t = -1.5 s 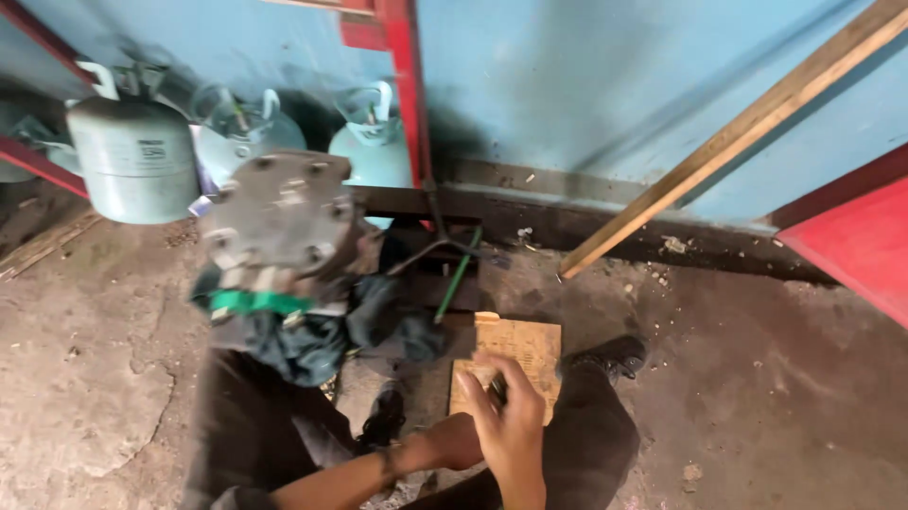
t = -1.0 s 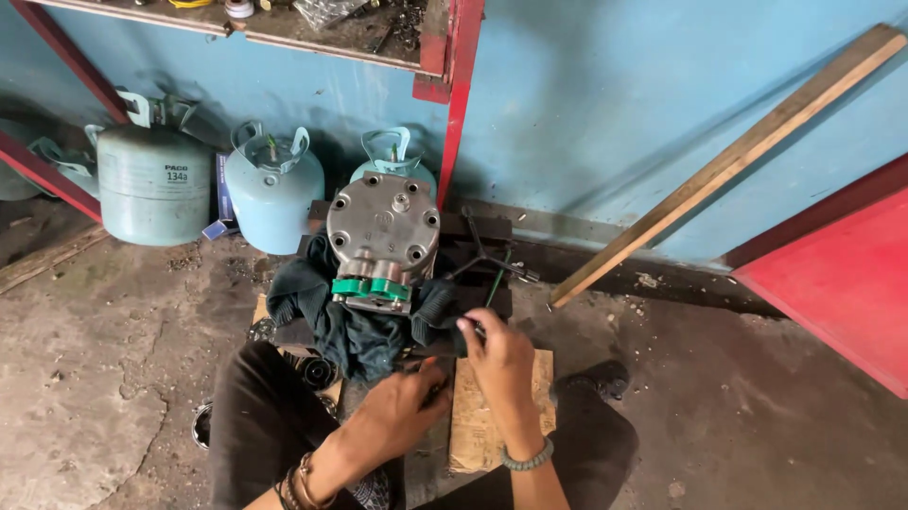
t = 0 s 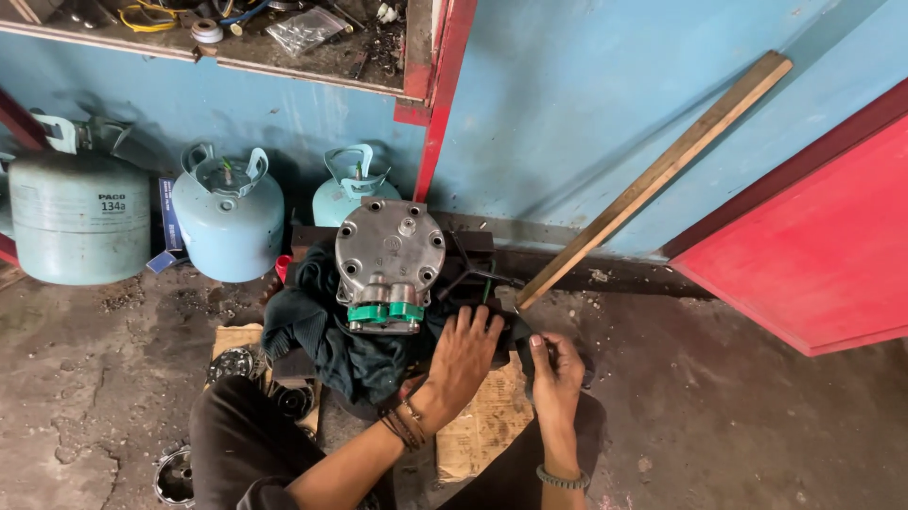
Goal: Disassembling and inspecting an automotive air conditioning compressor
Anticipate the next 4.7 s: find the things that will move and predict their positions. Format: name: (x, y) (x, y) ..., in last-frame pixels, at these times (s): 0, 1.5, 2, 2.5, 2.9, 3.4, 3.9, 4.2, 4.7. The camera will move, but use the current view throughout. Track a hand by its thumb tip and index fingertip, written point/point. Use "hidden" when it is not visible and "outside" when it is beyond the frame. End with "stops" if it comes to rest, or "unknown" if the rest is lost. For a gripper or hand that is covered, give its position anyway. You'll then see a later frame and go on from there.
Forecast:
dark green rag: (355, 347) (355, 345) (345, 349) (350, 345) (327, 342) (323, 351) (327, 352) stops
long steel bolt: hidden hidden hidden hidden (385, 387) (350, 358) (321, 382) (329, 380) (335, 380)
left hand: (481, 340)/(490, 314) (484, 382)/(487, 322) (452, 418)/(473, 384) (304, 343)/(275, 304) (249, 358)/(261, 345) (290, 411)/(300, 390) (307, 388)/(303, 387) (308, 386)/(302, 350) (319, 381)/(310, 357)
right hand: (534, 341)/(533, 338) (502, 338)/(505, 325) (513, 351)/(518, 330) (502, 391)/(492, 359) (389, 391)/(375, 384) (346, 388)/(350, 349) (318, 398)/(313, 375) (326, 395)/(323, 379) (336, 395)/(333, 379)

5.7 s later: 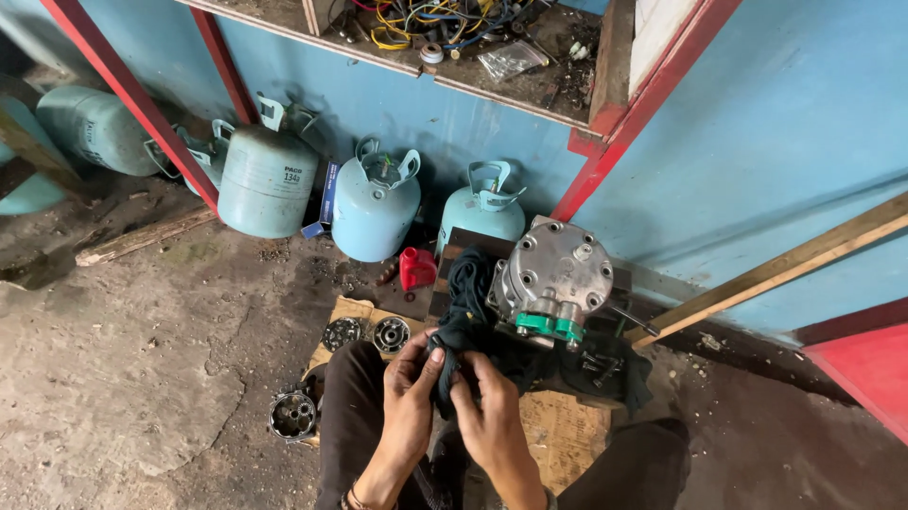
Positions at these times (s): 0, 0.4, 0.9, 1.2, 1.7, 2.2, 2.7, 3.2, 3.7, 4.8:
left hand: (443, 356)/(448, 334) (446, 358)/(449, 337) (438, 352)/(440, 334) (441, 359)/(442, 339) (442, 364)/(444, 344) (438, 362)/(441, 342) (443, 366)/(447, 346) (438, 363)/(438, 349) (440, 366)/(442, 341) (424, 347)/(422, 327)
right hand: (456, 381)/(452, 363) (474, 367)/(458, 374) (458, 382)/(459, 356) (468, 365)/(454, 387) (463, 371)/(451, 383) (458, 377)/(463, 378) (465, 379)/(455, 379) (472, 379)/(465, 387) (464, 380)/(462, 381) (471, 394)/(466, 393)

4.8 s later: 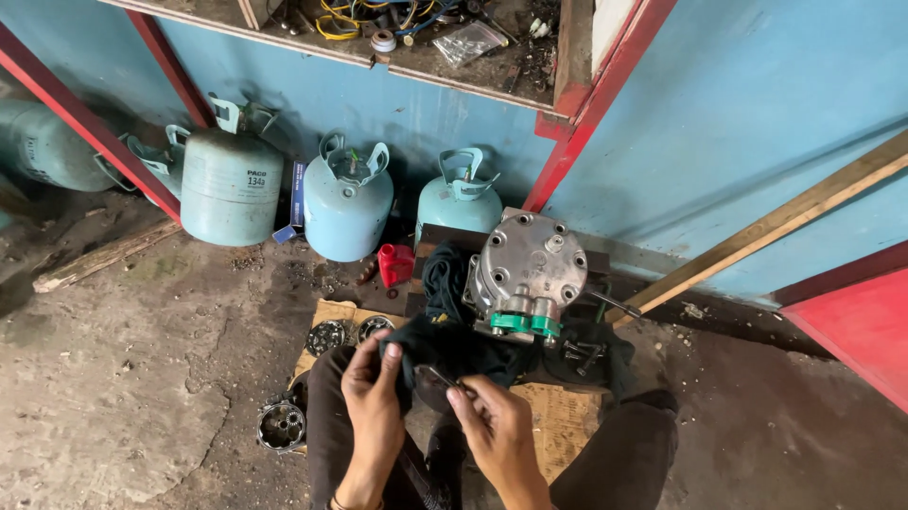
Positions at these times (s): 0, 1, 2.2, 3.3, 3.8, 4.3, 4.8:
dark green rag: (443, 340) (461, 329) stops
long steel bolt: (445, 380) (507, 269) (482, 264) (498, 275) stops
left hand: (400, 352)/(397, 331) (500, 335)/(475, 265) (500, 333)/(481, 272) (503, 328)/(481, 270) (504, 329)/(482, 271) (500, 329)/(479, 270) (502, 335)/(465, 270)
right hand: (451, 398)/(447, 397) (530, 284)/(516, 260) (481, 265)/(525, 288) (511, 270)/(503, 237) (485, 271)/(517, 276) (599, 255)/(616, 270) (592, 372)/(592, 348)

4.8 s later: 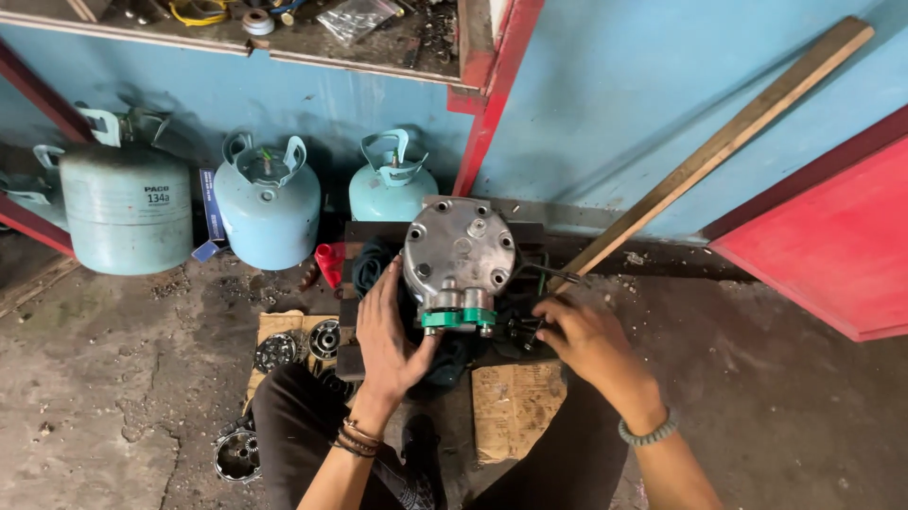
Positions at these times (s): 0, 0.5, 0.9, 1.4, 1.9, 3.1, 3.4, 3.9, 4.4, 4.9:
dark green rag: (433, 354) (433, 354) (433, 354) (429, 354) (387, 338) stops
long steel bolt: hidden (530, 338) (525, 323) (531, 293) (448, 379) (383, 372) (384, 370) (386, 380) (376, 378) (379, 375)
left hand: (445, 323)/(395, 263) (445, 319)/(396, 261) (446, 318)/(398, 260) (427, 319)/(389, 266) (315, 362)/(329, 350) (375, 378)/(392, 365) (371, 375)/(385, 364) (363, 371)/(382, 359) (359, 367)/(377, 351) (351, 365)/(372, 333)
right hand: (542, 340)/(539, 317) (524, 331)/(531, 328) (534, 335)/(525, 318) (536, 293)/(530, 271) (450, 388)/(455, 370) (389, 382)/(393, 395) (385, 380)/(385, 389) (389, 394)/(386, 368) (380, 383)/(378, 384) (386, 383)/(380, 394)

